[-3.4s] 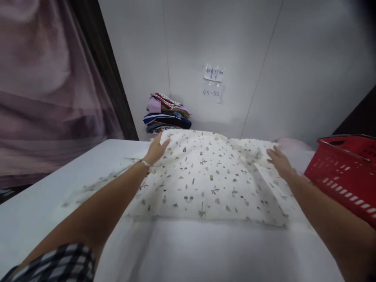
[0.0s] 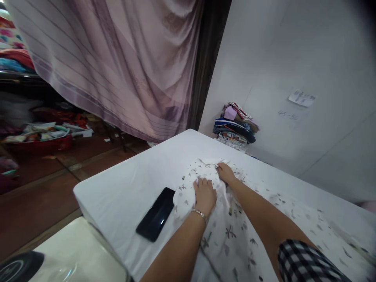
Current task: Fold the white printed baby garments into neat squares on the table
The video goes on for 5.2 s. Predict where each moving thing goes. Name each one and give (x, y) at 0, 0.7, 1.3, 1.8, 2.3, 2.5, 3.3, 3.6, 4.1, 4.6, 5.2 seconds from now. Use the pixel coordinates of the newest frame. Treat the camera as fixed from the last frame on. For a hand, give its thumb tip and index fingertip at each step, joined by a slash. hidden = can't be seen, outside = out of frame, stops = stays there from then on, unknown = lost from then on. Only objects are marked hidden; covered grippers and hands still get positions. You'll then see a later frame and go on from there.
white printed baby garment: (253, 223) (289, 244) (304, 261) (321, 260) (322, 274) (322, 274) (320, 276) (327, 280) (327, 280) outside (326, 276)
left hand: (215, 189)/(211, 183) (212, 178)/(209, 174) (215, 182)/(216, 181) (225, 172)/(222, 178) (245, 181)/(238, 191) (240, 186)/(236, 193) (251, 193)/(249, 198) (259, 207)/(261, 206) (265, 212)/(267, 212) (272, 218)/(268, 215) (240, 176)/(237, 177)
right hand: (219, 168)/(215, 166) (268, 276)/(258, 255) (263, 272)/(252, 259) (281, 250)/(272, 239) (245, 222)/(237, 213) (259, 213)/(252, 205) (263, 220)/(257, 215) (266, 217)/(259, 215) (270, 214)/(266, 214) (269, 215)/(267, 216) (258, 215)/(254, 208)

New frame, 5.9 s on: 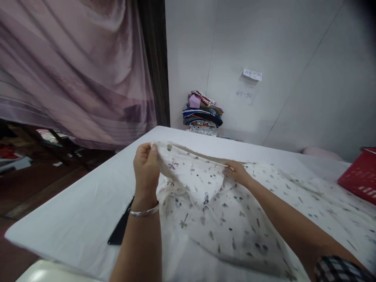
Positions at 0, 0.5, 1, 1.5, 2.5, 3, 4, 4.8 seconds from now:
white printed baby garment: (244, 210) (242, 209) (243, 210) (243, 210) (266, 214) (253, 210) (214, 190) (220, 177)
left hand: (156, 145)/(156, 146) (153, 146)/(154, 145) (150, 145)/(151, 145) (148, 145)/(148, 145) unknown
right hand: (227, 168)/(223, 167) (230, 163)/(228, 155) (234, 165)/(231, 159) (235, 164)/(232, 163) (301, 141)/(295, 138) (294, 139)/(287, 137) (224, 146)/(225, 146) (216, 219)/(207, 207)

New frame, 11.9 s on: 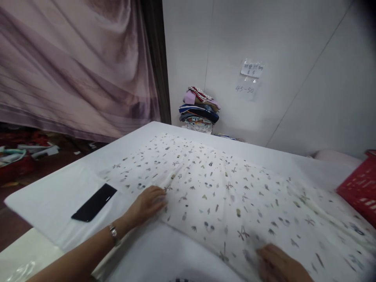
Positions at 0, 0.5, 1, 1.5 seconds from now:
white printed baby garment: (232, 200) (227, 206) (214, 201) (207, 196)
left hand: (165, 202)/(168, 195) (152, 203)/(158, 205) (155, 193)/(158, 191) (161, 190)/(161, 177)

